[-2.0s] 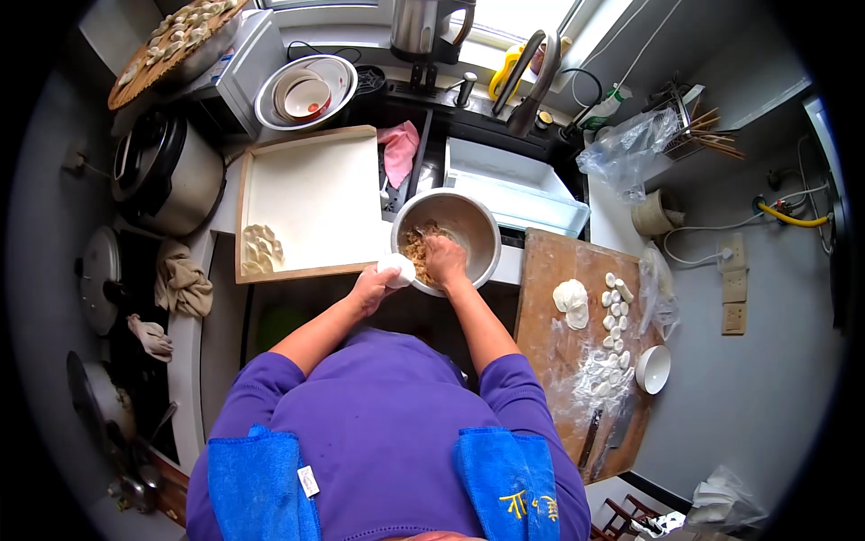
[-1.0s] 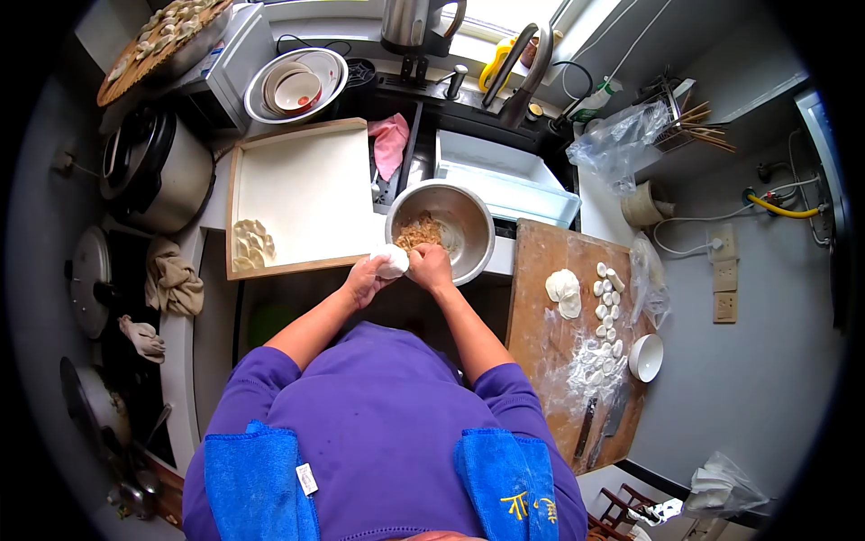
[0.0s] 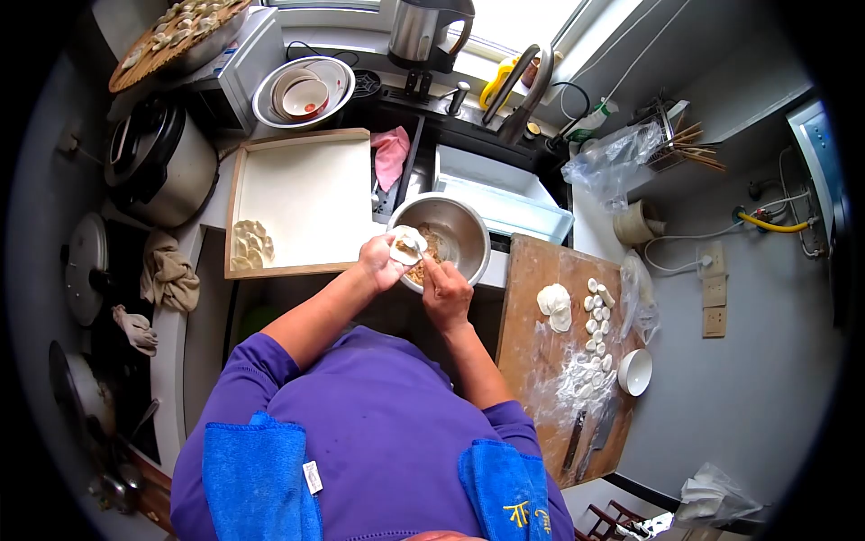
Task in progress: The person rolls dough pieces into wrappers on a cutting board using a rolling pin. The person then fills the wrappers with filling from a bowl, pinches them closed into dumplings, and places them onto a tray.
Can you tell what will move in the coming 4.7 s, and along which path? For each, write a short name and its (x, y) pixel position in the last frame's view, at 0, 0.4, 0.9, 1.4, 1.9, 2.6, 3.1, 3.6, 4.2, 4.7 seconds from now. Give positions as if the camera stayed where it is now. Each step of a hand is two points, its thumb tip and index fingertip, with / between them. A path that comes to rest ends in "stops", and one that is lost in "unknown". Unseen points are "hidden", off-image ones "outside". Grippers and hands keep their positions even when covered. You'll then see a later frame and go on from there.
round white dumpling wrapper: (406, 245) (398, 239) (395, 238) (395, 237) (399, 240) (391, 245) (408, 254) (411, 252) (391, 297) (393, 332)
left hand: (393, 233)/(415, 231) (382, 229)/(403, 225) (379, 229)/(396, 224) (381, 226)/(398, 222) (387, 228)/(406, 224) (376, 230)/(396, 228) (390, 248)/(416, 249) (400, 251)/(421, 249) (401, 311)/(410, 299) (401, 322)/(399, 332)
right hand: (430, 269)/(429, 258) (426, 276)/(424, 263) (434, 270)/(434, 259) (436, 273)/(437, 262) (428, 268)/(429, 256) (419, 271)/(425, 264) (417, 260)/(419, 256) (420, 264)/(434, 237) (408, 297)/(407, 259) (410, 312)/(375, 282)

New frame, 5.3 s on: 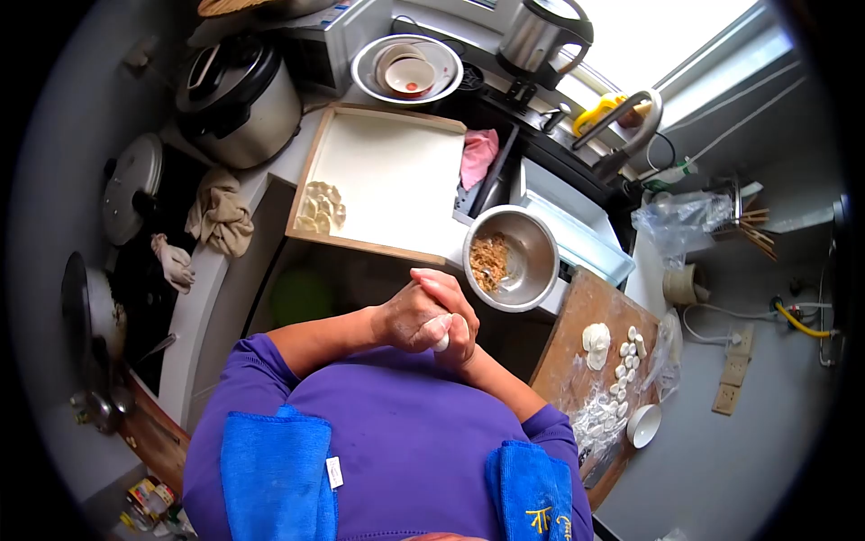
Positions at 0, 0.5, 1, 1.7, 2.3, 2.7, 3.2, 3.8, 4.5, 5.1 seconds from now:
round white dumpling wrapper: (439, 338) (365, 256) (356, 228) (332, 173) (317, 172) stops
round white dumpling wrapper: (596, 360) (596, 360) (596, 360) (596, 360) (596, 360) (596, 360) (593, 356) (592, 353) (568, 378) (566, 360)
left hand: (449, 324)/(450, 329) (333, 259)/(341, 274) (323, 259)/(321, 262) (330, 269)/(331, 273) (329, 277)/(330, 282) (367, 275)/(366, 280) (452, 300)/(447, 300) unknown
right hand: (455, 319)/(426, 280) (359, 251)/(362, 254) (352, 222)/(361, 227) (331, 170)/(336, 170) (317, 171)/(320, 165) (475, 250)/(477, 246) (605, 357)/(613, 346) (601, 347)/(600, 354) (584, 383)/(582, 388) (573, 366)/(580, 367)

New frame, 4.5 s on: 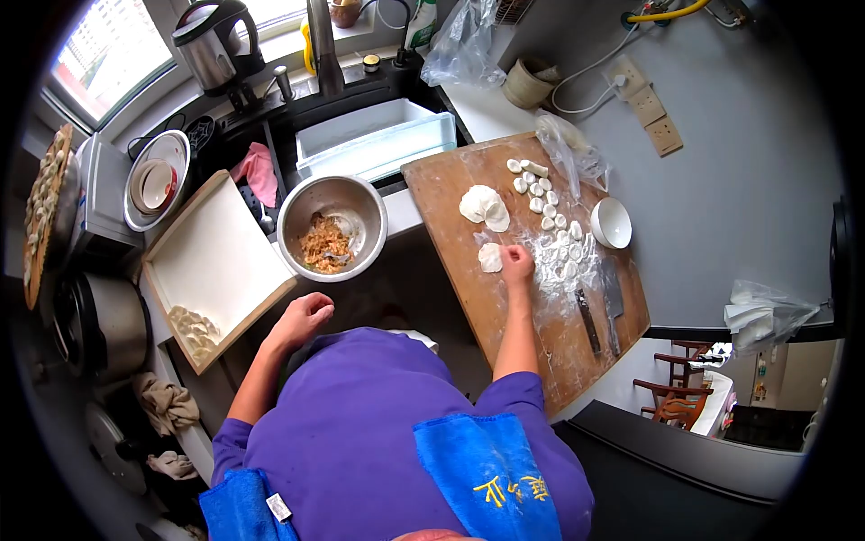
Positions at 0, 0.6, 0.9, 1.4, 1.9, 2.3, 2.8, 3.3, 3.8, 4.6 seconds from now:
metal spoon: (335, 258) (335, 258) (335, 258) (331, 258) (339, 260) (348, 261) (335, 247) (331, 254) (317, 266) (306, 258)
round white dumpling wrapper: (491, 257) (476, 245) (491, 237) (290, 278) (307, 285) (307, 286) (301, 261) (298, 250) (297, 257) (296, 268)
left hand: (329, 310)/(330, 310) (331, 319)/(333, 318) (338, 312)/(343, 314) (289, 277)/(292, 269) (299, 281)/(311, 273) (294, 277)/(309, 271) (285, 256)/(299, 242) (281, 248)/(295, 233) unknown
right hand: (505, 250)/(509, 255) (483, 245)/(491, 240) (488, 235)/(491, 231) (334, 265)/(337, 247) (339, 263)/(345, 265) (353, 258)/(352, 262) (339, 251)/(333, 251) (330, 268)/(322, 259) (330, 277)/(322, 268) (328, 275)/(319, 268)

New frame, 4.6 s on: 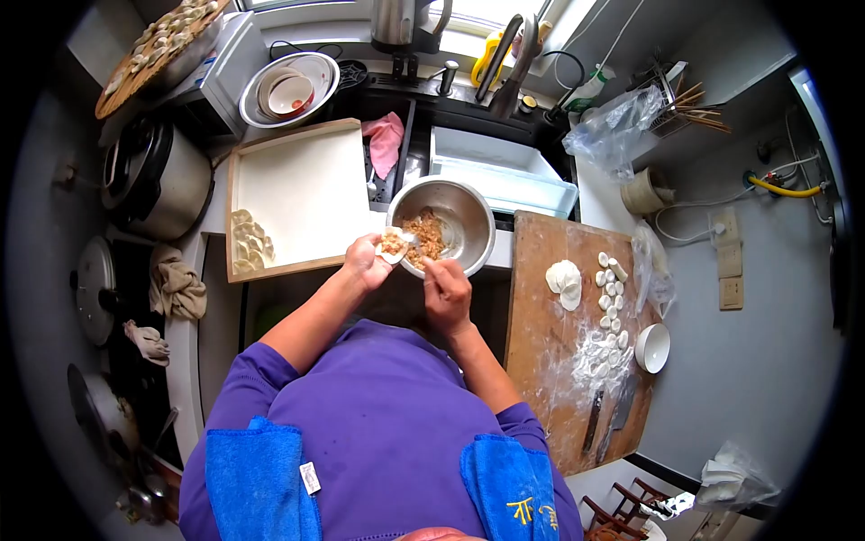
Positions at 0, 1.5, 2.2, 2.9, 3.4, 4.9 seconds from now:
round white dumpling wrapper: (392, 246) (397, 249) (381, 314) (354, 323) (287, 315) (261, 217)
left hand: (378, 233)/(398, 230) (382, 251)/(407, 238) (390, 353)/(411, 305) (354, 317)/(362, 327) (267, 295)/(299, 310) (352, 291)/(357, 292)
right hand: (429, 270)/(427, 260) (398, 263)/(414, 220) (388, 320)/(373, 279) (366, 309)/(333, 281) (280, 295)/(264, 292) (550, 278)/(552, 276)

